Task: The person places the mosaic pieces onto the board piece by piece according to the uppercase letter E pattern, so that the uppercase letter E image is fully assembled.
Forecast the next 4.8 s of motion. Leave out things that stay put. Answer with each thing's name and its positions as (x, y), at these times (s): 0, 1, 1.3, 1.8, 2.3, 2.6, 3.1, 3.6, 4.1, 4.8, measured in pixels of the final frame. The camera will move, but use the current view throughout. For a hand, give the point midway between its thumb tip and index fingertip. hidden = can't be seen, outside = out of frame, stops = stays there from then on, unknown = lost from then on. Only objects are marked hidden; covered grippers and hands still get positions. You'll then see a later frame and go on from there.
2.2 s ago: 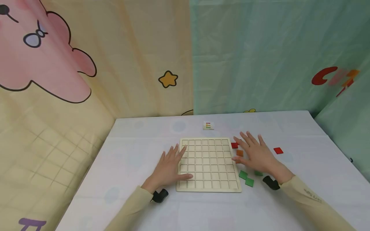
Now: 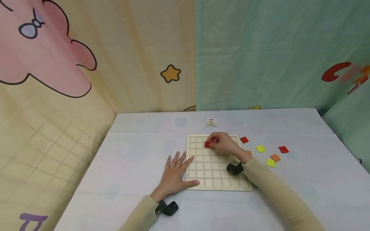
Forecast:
red square tile: (245, 140) (245, 140) (245, 140) (245, 140) (244, 140) (245, 141) (247, 142) (246, 142) (224, 143) (214, 144)
right hand: (208, 144) (208, 145) (209, 146) (230, 140) (243, 141) (245, 142) (246, 144) (243, 144) (223, 145) (214, 145)

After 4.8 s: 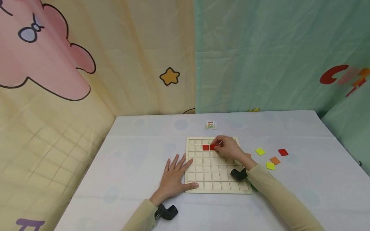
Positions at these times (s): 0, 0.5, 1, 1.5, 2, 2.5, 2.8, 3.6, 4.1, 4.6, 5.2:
red square tile: (283, 152) (283, 152) (283, 152) (283, 152) (283, 151) (282, 151) (282, 150) (223, 148) (220, 146) stops
right hand: (213, 148) (214, 148) (220, 146) (247, 148) (279, 152) (283, 153) (281, 152) (223, 148) (221, 146) (222, 146) (245, 144)

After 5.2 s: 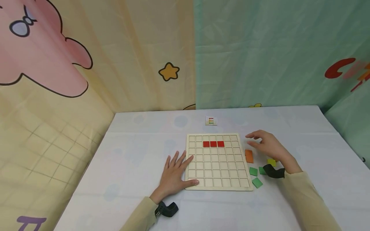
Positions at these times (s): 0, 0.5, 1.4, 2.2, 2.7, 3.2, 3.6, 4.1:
yellow square tile: (261, 147) (261, 147) (256, 147) (206, 150) stops
right hand: (246, 142) (261, 148) (255, 149) (207, 150) (207, 150) (209, 154) (230, 153) (246, 153)

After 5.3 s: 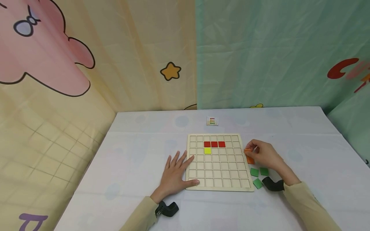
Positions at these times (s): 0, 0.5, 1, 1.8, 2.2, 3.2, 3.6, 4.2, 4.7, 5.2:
orange square tile: (249, 151) (220, 156) (208, 157) stops
orange square tile: (250, 160) (250, 160) (250, 160) (250, 160) (250, 160) (252, 161) (251, 160) (251, 161) (252, 159) (245, 153)
right hand: (246, 152) (218, 158) (208, 158) (210, 162) (221, 168) (250, 163) (250, 162) (249, 163) (250, 161) (242, 156)

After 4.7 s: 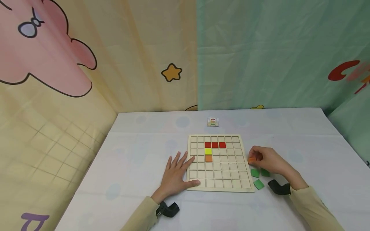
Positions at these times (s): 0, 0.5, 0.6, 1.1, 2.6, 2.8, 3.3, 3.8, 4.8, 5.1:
orange square tile: (252, 160) (246, 154) (238, 154) (220, 158) (216, 158) stops
orange square tile: (279, 159) (279, 159) (279, 159) (279, 159) (279, 159) (278, 159) (278, 157) (276, 157) (227, 156) (224, 157)
right hand: (250, 162) (242, 157) (235, 157) (219, 160) (242, 158) (257, 154) (278, 158) (272, 158) (226, 158) (223, 158)

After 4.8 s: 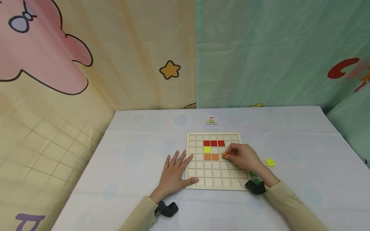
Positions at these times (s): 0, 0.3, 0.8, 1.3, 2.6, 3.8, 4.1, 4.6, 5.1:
yellow square tile: (270, 162) (270, 162) (270, 162) hidden (270, 159) (234, 157) (214, 163) (208, 164) (208, 165)
right hand: (225, 157) (222, 157) (226, 157) (234, 160) (269, 162) (233, 160) (214, 165) (208, 165) (209, 167)

